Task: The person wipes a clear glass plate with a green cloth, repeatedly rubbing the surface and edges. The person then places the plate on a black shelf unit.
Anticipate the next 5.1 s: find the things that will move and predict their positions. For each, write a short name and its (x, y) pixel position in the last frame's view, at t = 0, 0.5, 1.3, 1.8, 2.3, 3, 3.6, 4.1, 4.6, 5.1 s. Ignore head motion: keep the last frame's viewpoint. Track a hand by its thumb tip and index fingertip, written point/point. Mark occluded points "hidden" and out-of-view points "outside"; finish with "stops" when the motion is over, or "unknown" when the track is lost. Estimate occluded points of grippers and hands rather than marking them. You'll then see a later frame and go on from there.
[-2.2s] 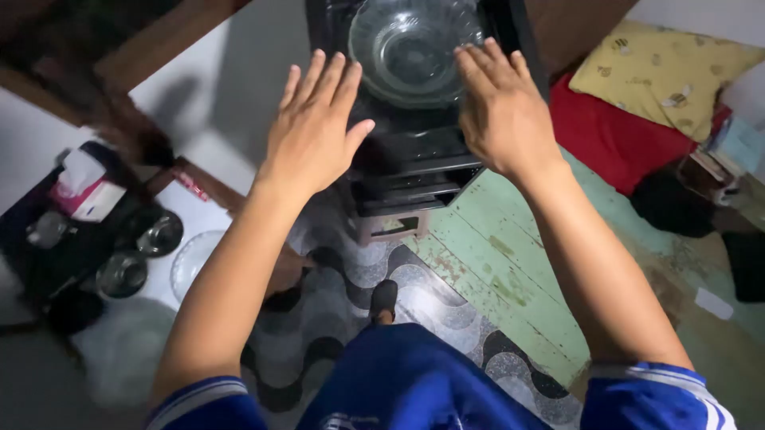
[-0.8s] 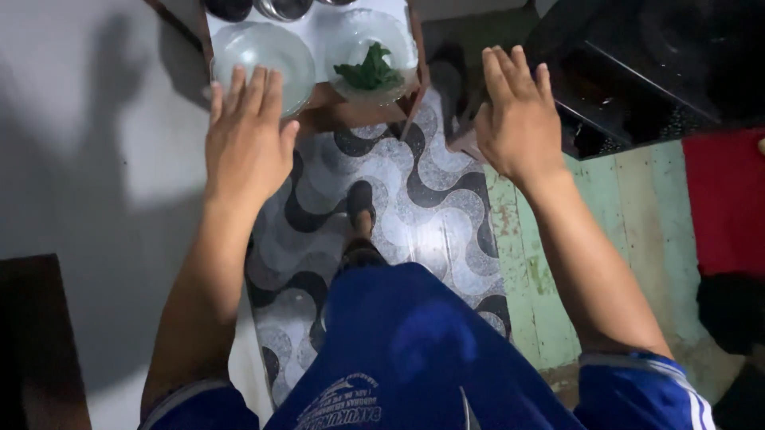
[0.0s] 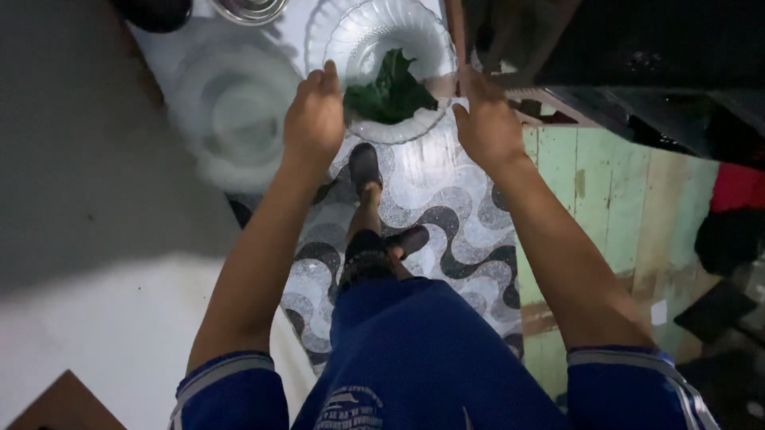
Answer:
clear fluted glass plate: (390, 68) (407, 65) (458, 28) (513, 142) (469, 184) (485, 247) (405, 224) (432, 259) (410, 231) (444, 231)
green cloth: (390, 93) (408, 88) (461, 65) (534, 197) (484, 256) (398, 271) (376, 273) (375, 222) (423, 221) (475, 174)
left hand: (336, 99)/(330, 63) (334, 76)/(336, 44) (337, 78)/(363, 69) (421, 228)/(452, 207) (394, 263)/(415, 237) (414, 308)/(404, 287) (362, 286)/(361, 270) (390, 296)/(392, 284) (372, 279)/(372, 266) (400, 273)/(404, 261)
right hand: (457, 109)/(464, 67) (473, 84)/(477, 58) (562, 30)/(563, 10) (718, 44)/(689, 11) (469, 306)/(470, 241) (400, 367)/(369, 259) (381, 375)/(358, 254) (381, 305)/(364, 210) (394, 292)/(412, 199) (413, 256)/(452, 144)

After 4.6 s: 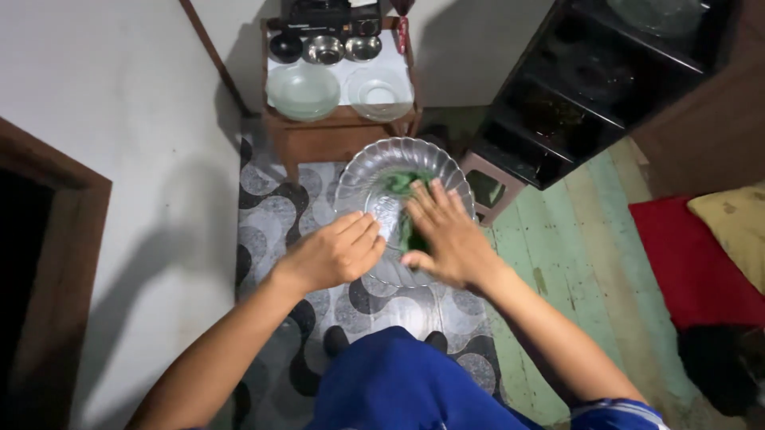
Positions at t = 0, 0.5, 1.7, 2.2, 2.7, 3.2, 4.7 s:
clear fluted glass plate: (404, 210) (426, 212) (382, 202) (403, 193) (397, 209) (386, 203) (425, 225)
green cloth: (411, 203) (435, 160) (414, 238) (406, 171) (417, 197) (389, 215) (415, 212)
left hand: (381, 249)/(380, 240) (400, 248)/(402, 237) (361, 237)/(367, 233) (392, 223)/(399, 226) (365, 219)/(382, 231) (335, 197)/(364, 219) (383, 229)/(417, 254)
right hand: (397, 268)/(405, 203) (407, 227)/(422, 157) (424, 259)/(399, 230) (399, 232)/(395, 181) (387, 263)/(374, 222) (382, 302)/(361, 267) (422, 255)/(407, 208)

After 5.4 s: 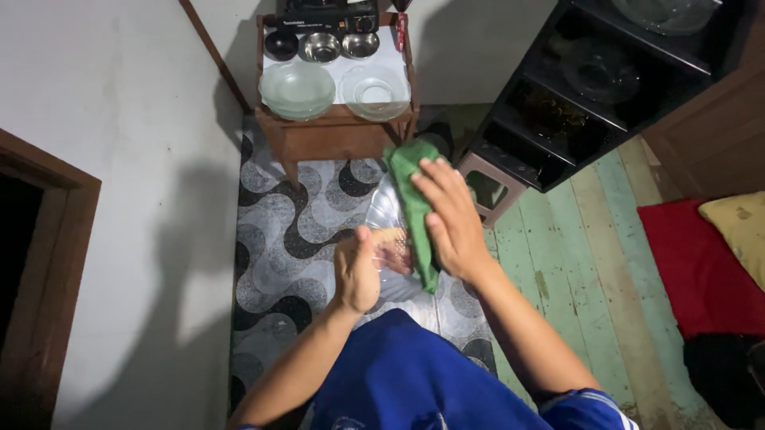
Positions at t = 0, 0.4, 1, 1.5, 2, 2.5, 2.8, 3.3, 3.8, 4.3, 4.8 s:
clear fluted glass plate: (406, 229) (404, 209) (404, 221) (398, 228) (392, 233) (390, 227) (406, 225) (400, 231) (394, 240) (400, 241) (390, 229)
green cloth: (416, 203) (395, 219) (404, 223) (408, 224) (410, 224) (405, 217) (417, 226) (433, 244) (448, 238) (376, 234) (366, 222)
left hand: (356, 227)/(404, 240) (351, 213)/(396, 237) (366, 218)/(392, 244) (360, 228)/(383, 257) (359, 230)/(380, 262) (399, 239)/(397, 268) (409, 265)/(395, 259) (408, 304)/(405, 262) (333, 238)/(378, 228) (345, 240)/(358, 221) (337, 236)/(363, 228)
right hand: (432, 217)/(415, 175) (391, 267)/(385, 228) (401, 258)/(400, 219) (414, 247)/(415, 203) (418, 231)/(417, 188) (414, 222)/(406, 180) (435, 199)/(416, 185) (448, 221)/(439, 226) (447, 231)/(447, 228) (367, 292)/(357, 240) (364, 317)/(347, 245)

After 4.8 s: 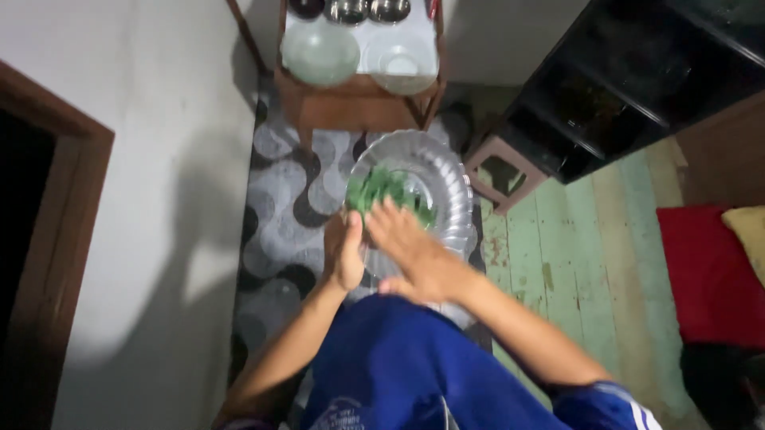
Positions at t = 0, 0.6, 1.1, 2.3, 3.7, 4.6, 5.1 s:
clear fluted glass plate: (409, 207) (374, 192) (355, 189) (414, 219) (426, 276) (421, 260) (424, 318)
green cloth: (385, 197) (341, 192) (321, 180) (376, 214) (442, 235) (418, 270) (476, 327)
left hand: (353, 210)/(379, 203) (317, 227)/(318, 198) (294, 216)/(316, 218) (369, 230)/(387, 217) (373, 269)/(388, 240) (364, 251)/(372, 224) (370, 307)/(375, 254)
right hand: (376, 296)/(363, 220) (356, 283)/(331, 210) (332, 271)/(314, 198) (368, 298)/(362, 230) (406, 309)/(426, 246) (413, 325)/(402, 294) (472, 344)/(475, 317)

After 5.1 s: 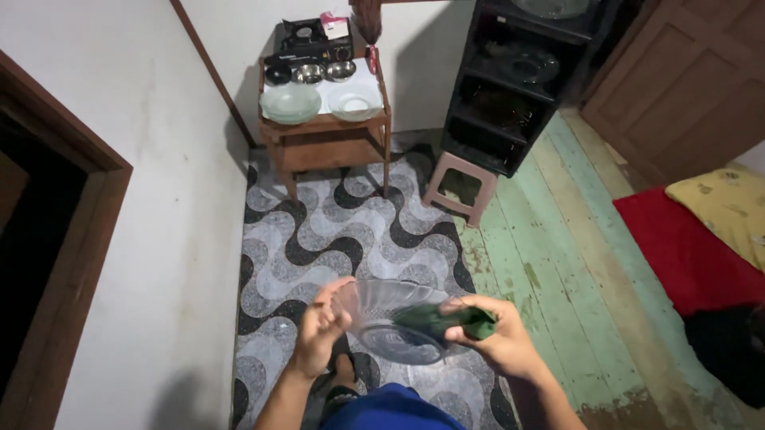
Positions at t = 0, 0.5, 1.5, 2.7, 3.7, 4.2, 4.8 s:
clear fluted glass plate: (400, 321) (406, 311) (407, 279) (411, 285) (381, 240) (345, 172) (322, 160)
green cloth: (447, 320) (415, 269) (401, 288) (440, 275) (371, 239) (343, 176) (324, 165)
left hand: (348, 316)/(353, 280) (376, 306)/(383, 318) (356, 264)/(383, 284) (371, 268)/(399, 276) (354, 233)/(352, 266) (312, 171)/(334, 185) (294, 162)/(322, 177)
right hand: (446, 335)/(445, 312) (398, 325)/(401, 283) (389, 353)/(381, 306) (434, 310)/(437, 266) (373, 248)/(365, 215) (341, 209)/(339, 175) (326, 189)/(328, 158)

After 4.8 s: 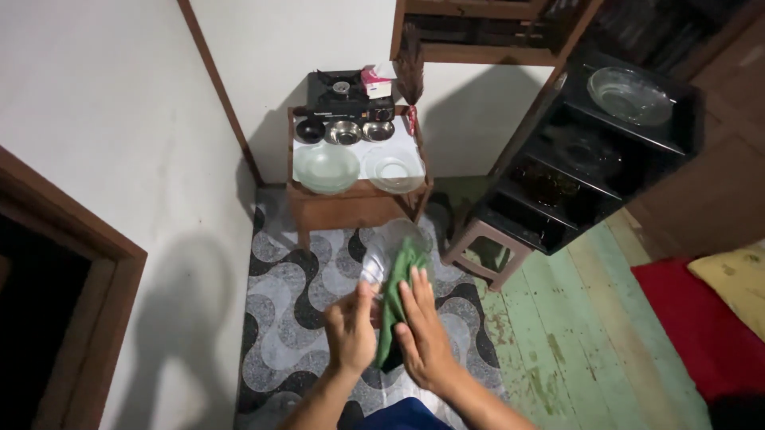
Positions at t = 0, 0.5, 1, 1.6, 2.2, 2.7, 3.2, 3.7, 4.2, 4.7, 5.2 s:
clear fluted glass plate: (396, 284) (382, 284) (374, 287) (379, 285) (388, 276) (390, 290) (407, 287) (411, 283) (408, 285) (411, 274) (385, 225)
green cloth: (399, 294) (396, 298) (399, 291) (398, 294) (406, 288) (415, 287) (425, 269) (423, 257) (412, 257) (428, 281) (418, 249)
left hand: (363, 290)/(391, 303) (345, 285)/(374, 300) (334, 281)/(368, 301) (340, 281)/(369, 281) (351, 274)/(380, 276) (356, 285)/(385, 291) (381, 284)/(405, 310) (387, 274)/(409, 282) (394, 278)/(407, 291) (425, 314)/(431, 298) (373, 274)/(389, 260)
right hand: (401, 326)/(405, 286) (397, 323)/(401, 281) (404, 294)/(404, 255) (400, 310)/(400, 273) (410, 304)/(409, 267) (421, 287)/(422, 253) (431, 267)/(421, 236) (433, 270)/(418, 237) (425, 284)/(398, 252) (467, 239)/(405, 265) (435, 236)/(430, 244)

